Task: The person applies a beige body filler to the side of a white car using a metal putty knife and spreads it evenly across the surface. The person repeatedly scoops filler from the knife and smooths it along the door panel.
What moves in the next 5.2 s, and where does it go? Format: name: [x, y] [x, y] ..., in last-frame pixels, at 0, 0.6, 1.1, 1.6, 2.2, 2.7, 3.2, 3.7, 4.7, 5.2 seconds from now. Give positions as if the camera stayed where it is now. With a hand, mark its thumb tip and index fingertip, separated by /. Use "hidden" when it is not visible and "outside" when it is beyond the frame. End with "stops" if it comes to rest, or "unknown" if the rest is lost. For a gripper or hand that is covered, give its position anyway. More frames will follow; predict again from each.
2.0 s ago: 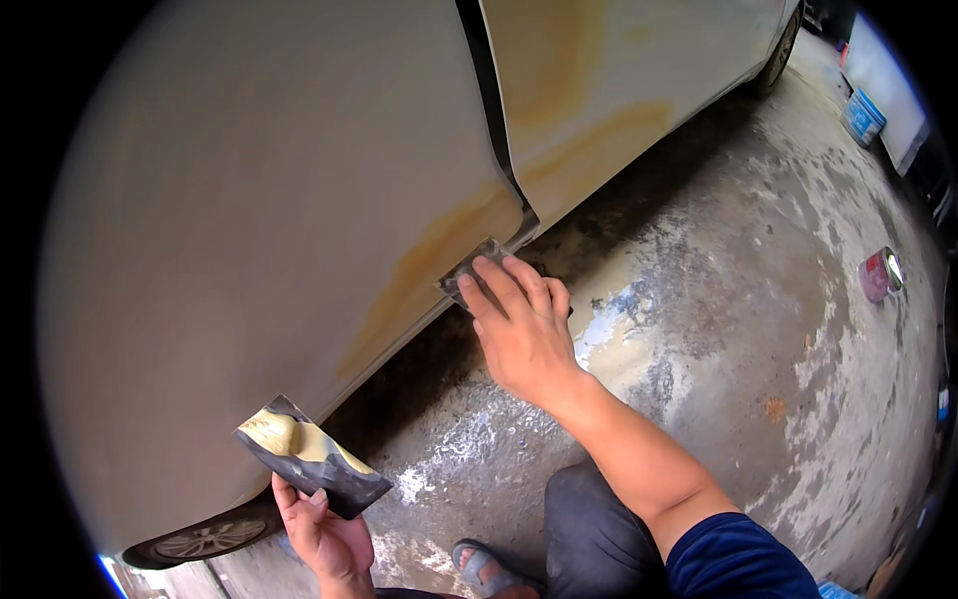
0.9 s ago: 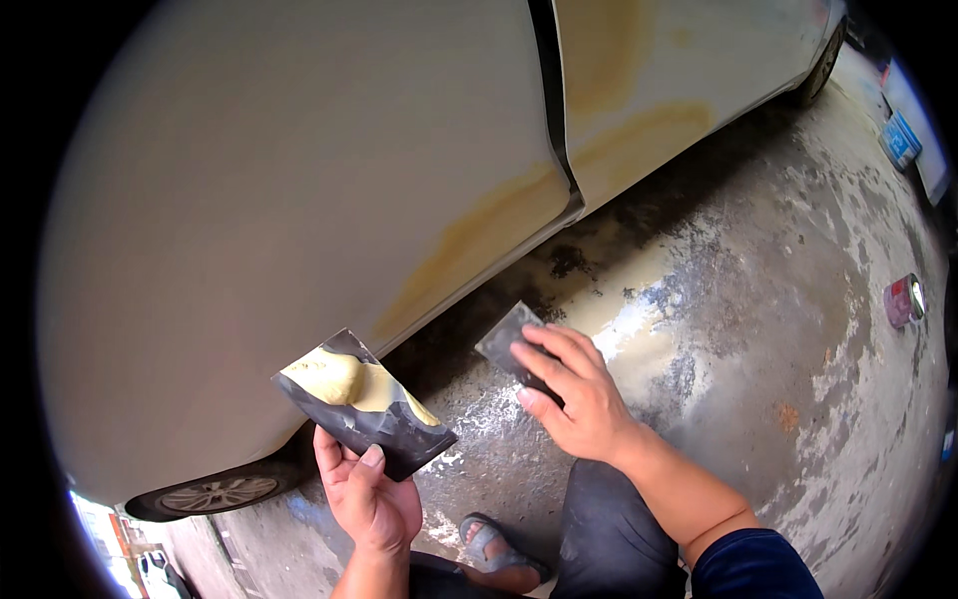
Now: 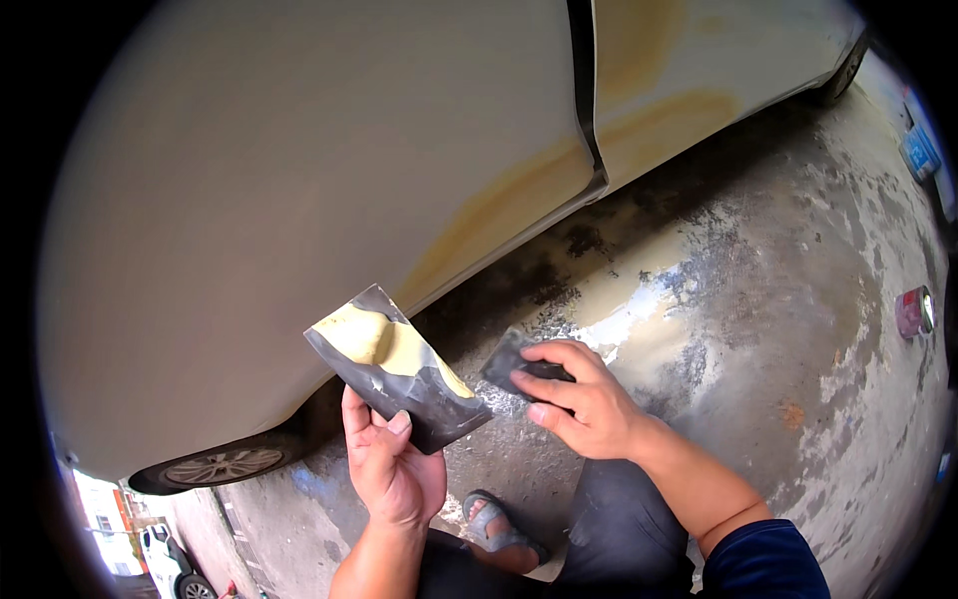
dark metal putty knife: [522, 368] [536, 350] [488, 376] [413, 378] [399, 377] [413, 366] [409, 373] [352, 349] [363, 363] [393, 379]
metal plate with beige filler: [397, 368] [290, 397] [192, 328] [160, 304] [152, 310] [142, 309] [147, 305] [148, 309] [154, 309] [191, 308]
left hand: [401, 426]/[367, 361] [315, 442]/[256, 410] [189, 375]/[155, 322] [166, 345]/[155, 272] [161, 344]/[146, 276] [160, 350]/[142, 278] [159, 348]/[141, 277] [164, 350]/[148, 278] [161, 345]/[142, 280] [189, 359]/[170, 291]
right hand: [536, 420]/[516, 385] [544, 396]/[529, 350] [503, 365]/[475, 333] [431, 348]/[404, 337] [413, 343]/[392, 325] [432, 331]/[407, 322] [425, 338]/[403, 317] [348, 350]/[367, 326] [360, 367]/[371, 337] [380, 406]/[380, 357]

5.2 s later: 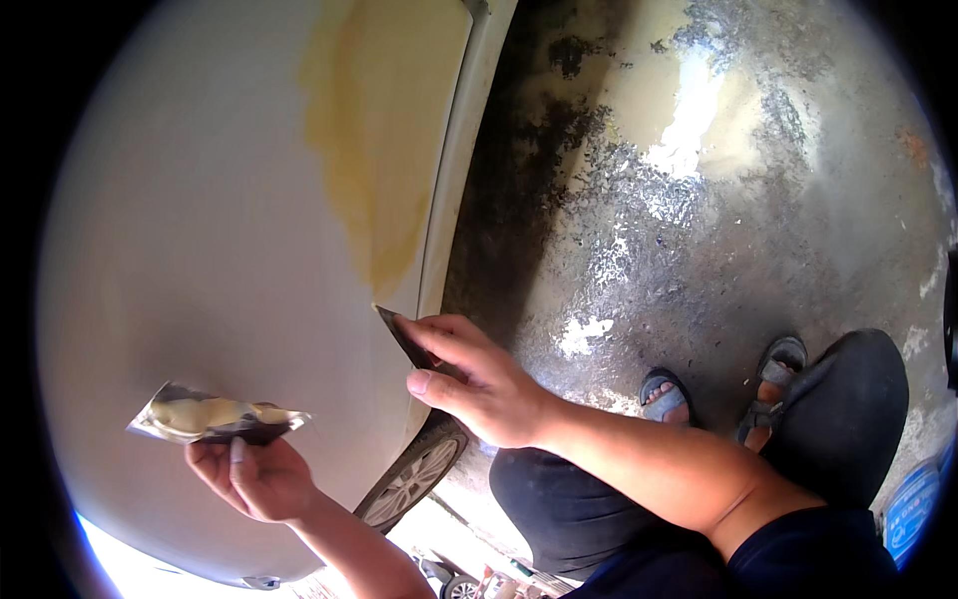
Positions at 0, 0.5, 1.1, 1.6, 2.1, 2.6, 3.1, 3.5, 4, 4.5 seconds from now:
dark metal putty knife: [416, 344] [478, 297] [399, 317] [457, 320] [384, 357] [423, 263] [419, 259] [407, 269] [413, 307] [387, 382]
metal plate with beige filler: [217, 418] [269, 440] [283, 484] [276, 483] [306, 460] [306, 455] [316, 455] [318, 454] [316, 449] [333, 424]
left hand: [240, 455]/[196, 420] [290, 482]/[251, 440] [306, 511]/[265, 472] [297, 510]/[261, 469] [319, 497]/[283, 457] [327, 487]/[283, 462] [333, 487]/[291, 459] [335, 486]/[294, 457] [334, 481]/[294, 453] [345, 462]/[307, 427]
right hand: [410, 386]/[395, 329] [460, 284]/[450, 253] [382, 296]/[392, 266] [435, 280]/[423, 269] [385, 379]/[372, 334] [430, 311]/[412, 264] [425, 315]/[402, 272] [419, 319]/[391, 284] [425, 342]/[399, 307] [435, 436]/[391, 397]

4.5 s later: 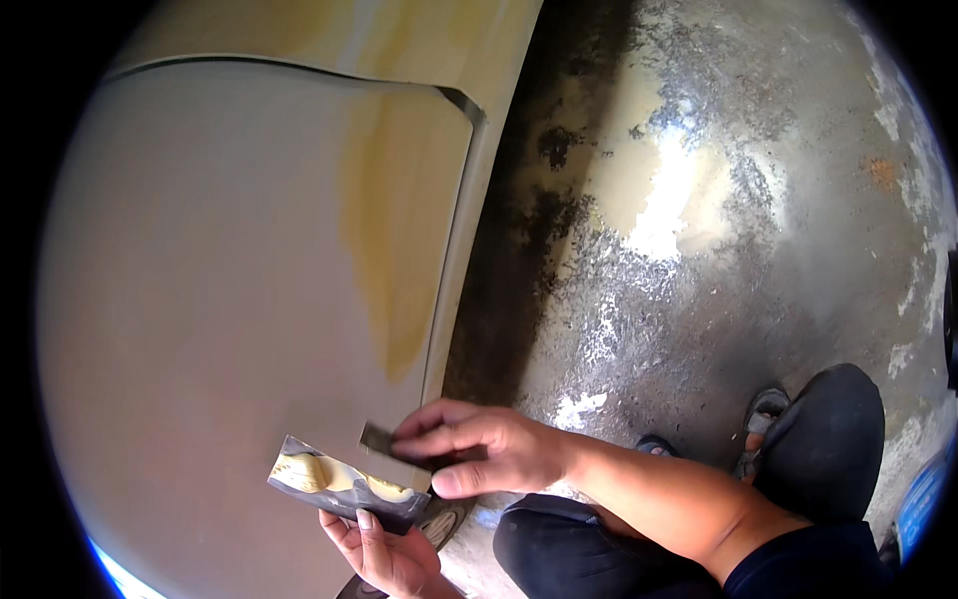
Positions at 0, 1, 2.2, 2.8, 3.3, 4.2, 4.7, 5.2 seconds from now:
dark metal putty knife: [404, 448] [457, 443] [484, 230] [430, 280] [398, 245] [462, 180] [460, 172] [452, 174]
metal plate with beige filler: [349, 484] [302, 513] [297, 426] [278, 442] [268, 449] [274, 451] stops
left hand: [360, 517]/[323, 485] [379, 554]/[300, 538] [325, 457]/[273, 426] [307, 474]/[254, 445] [299, 483]/[249, 450] [299, 484]/[253, 453] unknown
right hand: [447, 494]/[406, 461] [516, 505]/[481, 470] [483, 270]/[493, 191] [429, 322]/[446, 209] [420, 306]/[430, 187] [474, 233]/[453, 177] [483, 214]/[448, 177] [483, 216]/[438, 192]

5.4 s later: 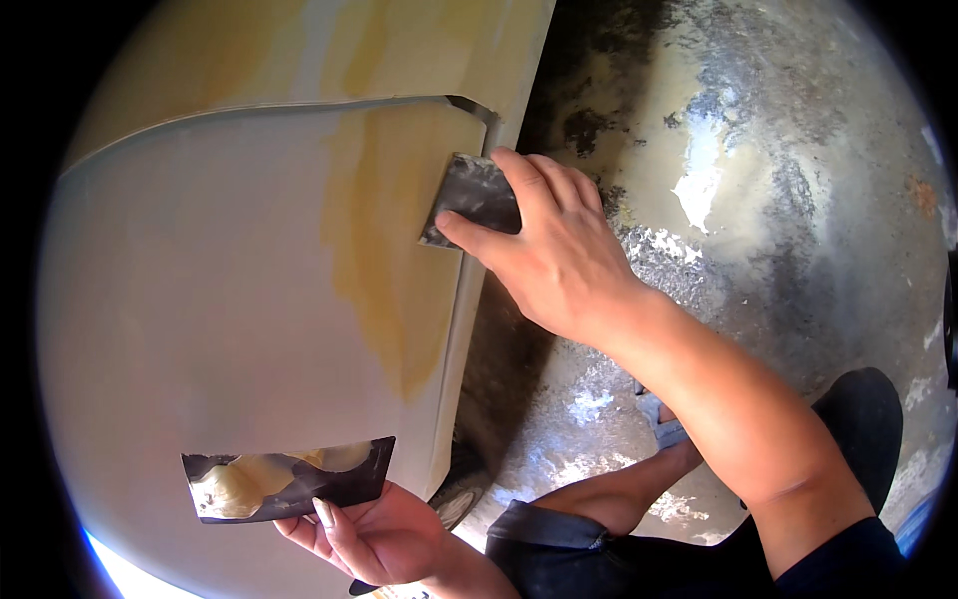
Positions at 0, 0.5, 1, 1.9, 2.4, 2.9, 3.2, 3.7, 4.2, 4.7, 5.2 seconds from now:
dark metal putty knife: [476, 202] [455, 228] [468, 237] [450, 255] [466, 263] [472, 314] [502, 307] [497, 222] [478, 179] [476, 206] [471, 216]
metal plate with beige filler: [289, 481] [292, 474] [304, 464] [312, 444] [318, 434] [333, 416] [317, 400] [276, 442] [284, 431] stops
left hand: [314, 516]/[264, 480] [314, 509]/[268, 473] [328, 499]/[278, 459] [331, 489]/[282, 450] [331, 481]/[286, 439] [348, 464]/[300, 422] [349, 453]/[292, 417] [310, 471]/[256, 459] [319, 467]/[260, 443] stops
right hand: [500, 245]/[453, 220] [466, 286]/[431, 229] [477, 300]/[453, 234] [451, 302]/[425, 245] [471, 293]/[455, 239] [497, 373]/[465, 319] [522, 371]/[499, 331] [510, 276]/[489, 245] [501, 214]/[459, 205] [501, 238]/[462, 232] [501, 252]/[458, 245]

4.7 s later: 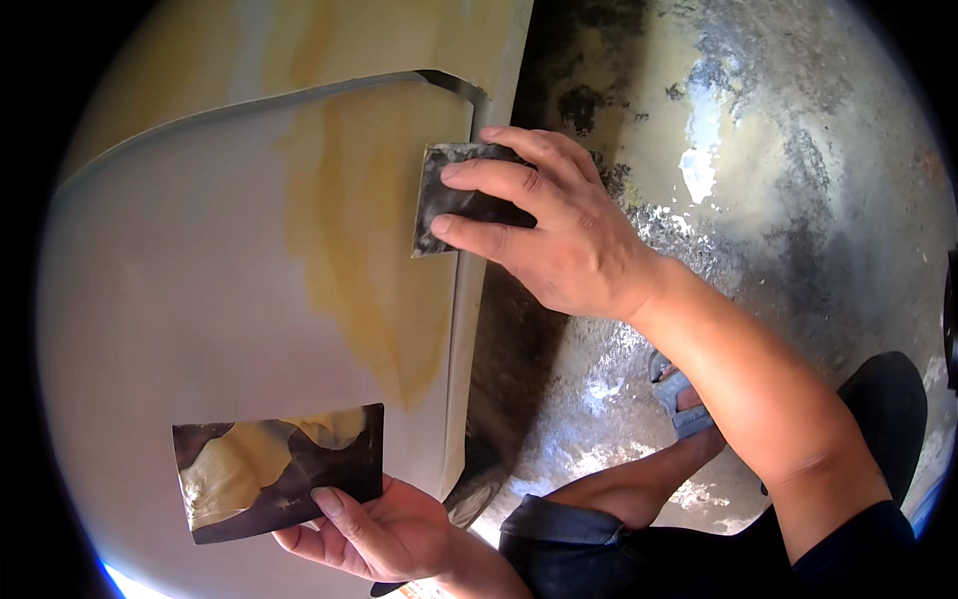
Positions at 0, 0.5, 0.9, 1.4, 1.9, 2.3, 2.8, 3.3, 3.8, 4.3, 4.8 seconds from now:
dark metal putty knife: [469, 198] [465, 210] [490, 201] [484, 166] [433, 142] [432, 147] [422, 187] [422, 381] [441, 125] [452, 226] [453, 233]
metal plate with beige filler: [280, 472] [286, 471] [292, 472] [295, 463] [298, 461] [298, 459] [299, 461] [321, 438] [309, 461] [311, 464] [322, 456]
left hand: [318, 501]/[260, 481] [322, 500]/[264, 481] [326, 500]/[268, 486] [331, 497]/[274, 479] [332, 497]/[273, 477] [332, 495]/[274, 473] [325, 498]/[275, 473] [339, 493]/[289, 444] [338, 509]/[274, 464] [334, 509]/[279, 467] [345, 504]/[288, 462]
right hand: [501, 231]/[455, 229] [501, 247]/[452, 245] [526, 248]/[481, 228] [492, 220]/[482, 148] [418, 196]/[427, 119] [418, 196]/[427, 121] [420, 252]/[413, 175] [469, 469]/[418, 399] [425, 182]/[446, 108] [448, 278]/[451, 209] [458, 276]/[452, 221]

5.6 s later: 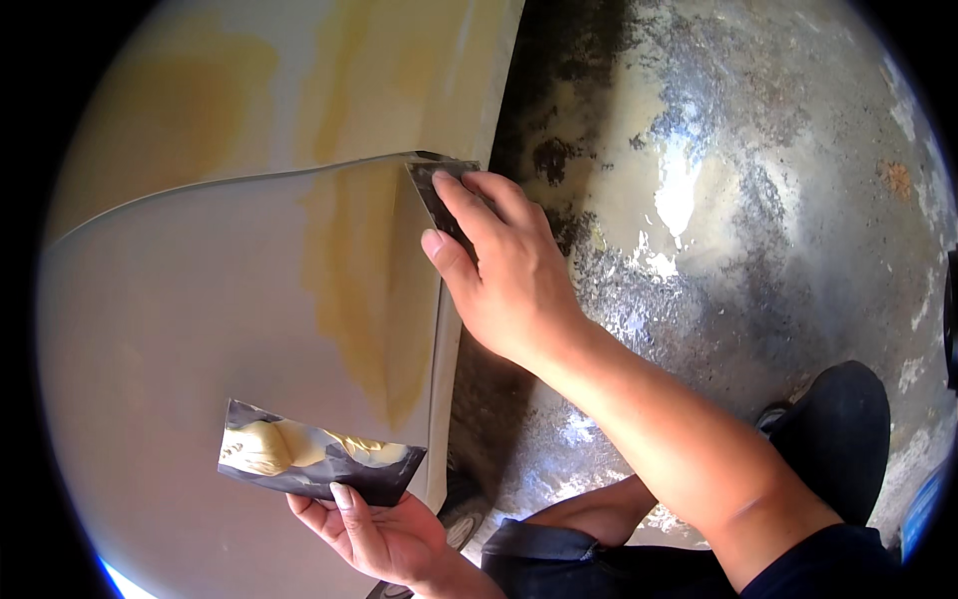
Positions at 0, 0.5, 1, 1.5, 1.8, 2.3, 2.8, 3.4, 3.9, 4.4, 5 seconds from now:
dark metal putty knife: [445, 198] [436, 248] [438, 210] [442, 267] [421, 287] [429, 316] [435, 313] [489, 314] [442, 346] [470, 368] [479, 312]
metal plate with beige filler: [319, 455] [320, 460] [323, 458] [324, 455] [323, 463] [326, 464] [329, 457] [328, 447] [326, 459] [334, 448] [288, 480]
left hand: [337, 497]/[288, 462] [336, 499]/[291, 465] [338, 498]/[292, 464] [342, 499]/[291, 461] [344, 503]/[295, 470] [346, 503]/[298, 472] [347, 497]/[299, 464] [349, 489]/[299, 462] [342, 499]/[296, 469] [354, 487]/[304, 462] [324, 503]/[270, 490]
right hand: [437, 245]/[450, 187] [428, 295]/[431, 242] [437, 251]/[439, 203] [451, 310]/[446, 262] [429, 332]/[417, 285] [446, 352]/[423, 314] [450, 346]/[432, 308] [501, 358]/[492, 322] [452, 375]/[435, 336] [494, 412]/[477, 383] [487, 344]/[475, 309]

